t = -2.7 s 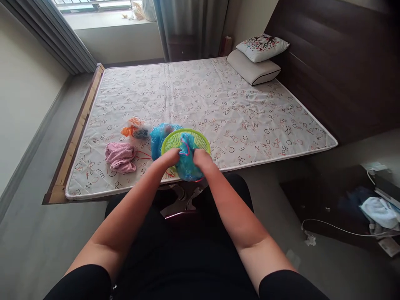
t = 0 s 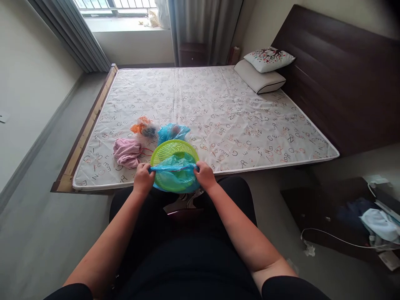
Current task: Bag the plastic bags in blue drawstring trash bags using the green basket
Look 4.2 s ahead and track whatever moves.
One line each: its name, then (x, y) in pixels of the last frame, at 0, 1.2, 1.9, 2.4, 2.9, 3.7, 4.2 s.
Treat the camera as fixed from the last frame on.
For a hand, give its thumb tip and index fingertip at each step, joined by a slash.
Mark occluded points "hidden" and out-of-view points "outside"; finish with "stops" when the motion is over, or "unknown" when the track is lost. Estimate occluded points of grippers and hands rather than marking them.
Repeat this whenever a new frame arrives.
green plastic basket: (174, 165) (177, 171) (176, 186) (179, 184) (180, 180) (183, 177) (184, 175)
blue drawstring trash bag: (174, 174) (177, 174) (175, 183) (179, 181) (180, 177) (183, 175) (183, 173)
left hand: (153, 169)/(153, 169) (153, 171)/(153, 166) (155, 166)/(154, 171) (160, 164)/(160, 165) (165, 158)/(164, 160) (163, 160)/(163, 162) (164, 166)/(163, 169)
right hand: (194, 169)/(197, 171) (200, 156)/(200, 155) (191, 162)/(189, 160) (191, 156)/(192, 155) (194, 153)/(196, 151) (200, 149)/(203, 148) (200, 156)/(203, 157)

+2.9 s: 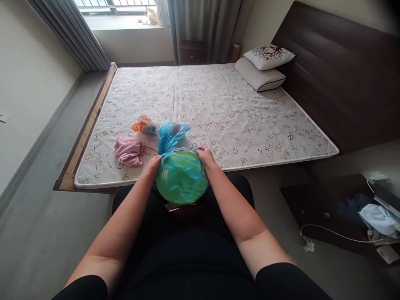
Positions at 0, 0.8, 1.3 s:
left hand: (166, 155)/(164, 157) (164, 157)/(164, 160) (165, 164)/(164, 167)
right hand: (195, 151)/(196, 149) (200, 147)/(203, 145) (201, 153)/(204, 154)

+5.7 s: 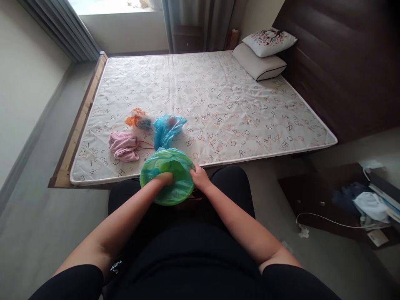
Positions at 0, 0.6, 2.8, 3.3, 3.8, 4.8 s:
green plastic basket: (168, 177) (181, 153) (181, 133) stops
blue drawstring trash bag: (169, 174) (181, 152) (179, 135) (181, 136) (182, 137) (184, 135)
white and orange plastic bag: (139, 121) (139, 121) (141, 118) (139, 110) (158, 104) (175, 138)
left hand: (177, 177)/(176, 177) (152, 159)/(148, 152) (146, 127)/(146, 128) (141, 116)/(140, 114) (156, 123)/(153, 118) (166, 140)/(163, 129)
right hand: (190, 168)/(187, 164) (201, 158)/(200, 156) (200, 127)/(201, 125) (201, 127)/(203, 125) (201, 127)/(202, 125) (176, 138)/(179, 139)

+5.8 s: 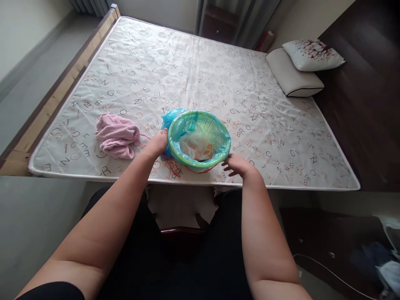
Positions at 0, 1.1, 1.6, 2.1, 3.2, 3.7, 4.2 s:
green plastic basket: (199, 141) (199, 141) (199, 141) (199, 141) (202, 131) (203, 132) (209, 132)
blue drawstring trash bag: (199, 140) (197, 136) (196, 132) (198, 130) (201, 129) (203, 130) (208, 130)
right hand: (222, 159)/(221, 159) (217, 155)/(216, 152) (223, 145)/(224, 140) (233, 135)/(233, 132) (237, 129)/(231, 128) (225, 138)/(232, 116) (226, 136)/(224, 122)

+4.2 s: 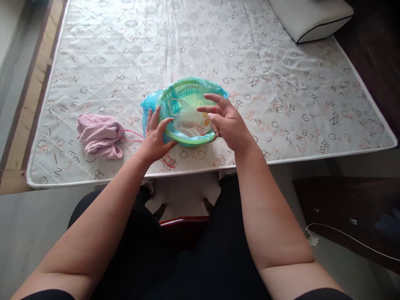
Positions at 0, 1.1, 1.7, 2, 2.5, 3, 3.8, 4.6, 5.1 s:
left hand: (179, 143)/(173, 120) (155, 117)/(153, 114) (165, 127)/(162, 125) (163, 127)/(159, 126) (163, 127)/(160, 127) stops
right hand: (207, 115)/(202, 97) (243, 88)/(232, 90) (227, 104)/(235, 103) (228, 105)/(234, 102) (229, 105)/(231, 105) (229, 106)/(231, 105) (225, 106)/(227, 105) stops

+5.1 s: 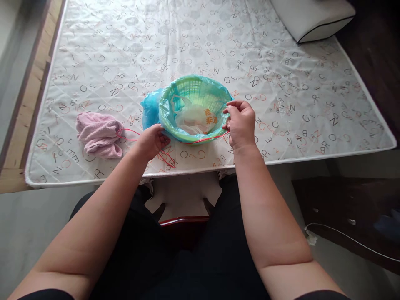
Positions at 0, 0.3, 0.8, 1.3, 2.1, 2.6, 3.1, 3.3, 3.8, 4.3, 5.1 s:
green plastic basket: (195, 110) (195, 110) (195, 110) (195, 110) (190, 146) (191, 155) (182, 150) (175, 147) (169, 147) stops
blue drawstring trash bag: (195, 108) (193, 109) (194, 113) (193, 125) (192, 146) (194, 155) (185, 150) (180, 148) (174, 147) (174, 149) (174, 151)
white and orange plastic bag: (196, 119) (196, 119) (196, 119) (196, 119) (185, 147) (185, 152) (179, 151) (173, 150) (169, 149) stops
left hand: (165, 128)/(164, 127) (157, 123)/(155, 123) (157, 121)/(155, 123) (152, 112)/(158, 123) (156, 112)/(164, 122) (171, 133)/(169, 133) unknown
right hand: (228, 105)/(229, 105) (230, 105)/(232, 103) (236, 106)/(240, 101) (232, 116)/(234, 106) (219, 122)/(213, 109) (215, 123)/(206, 112) (210, 122)/(206, 108) (211, 119)/(201, 107) (204, 119)/(191, 105) (200, 123)/(183, 110) (197, 122)/(181, 118)

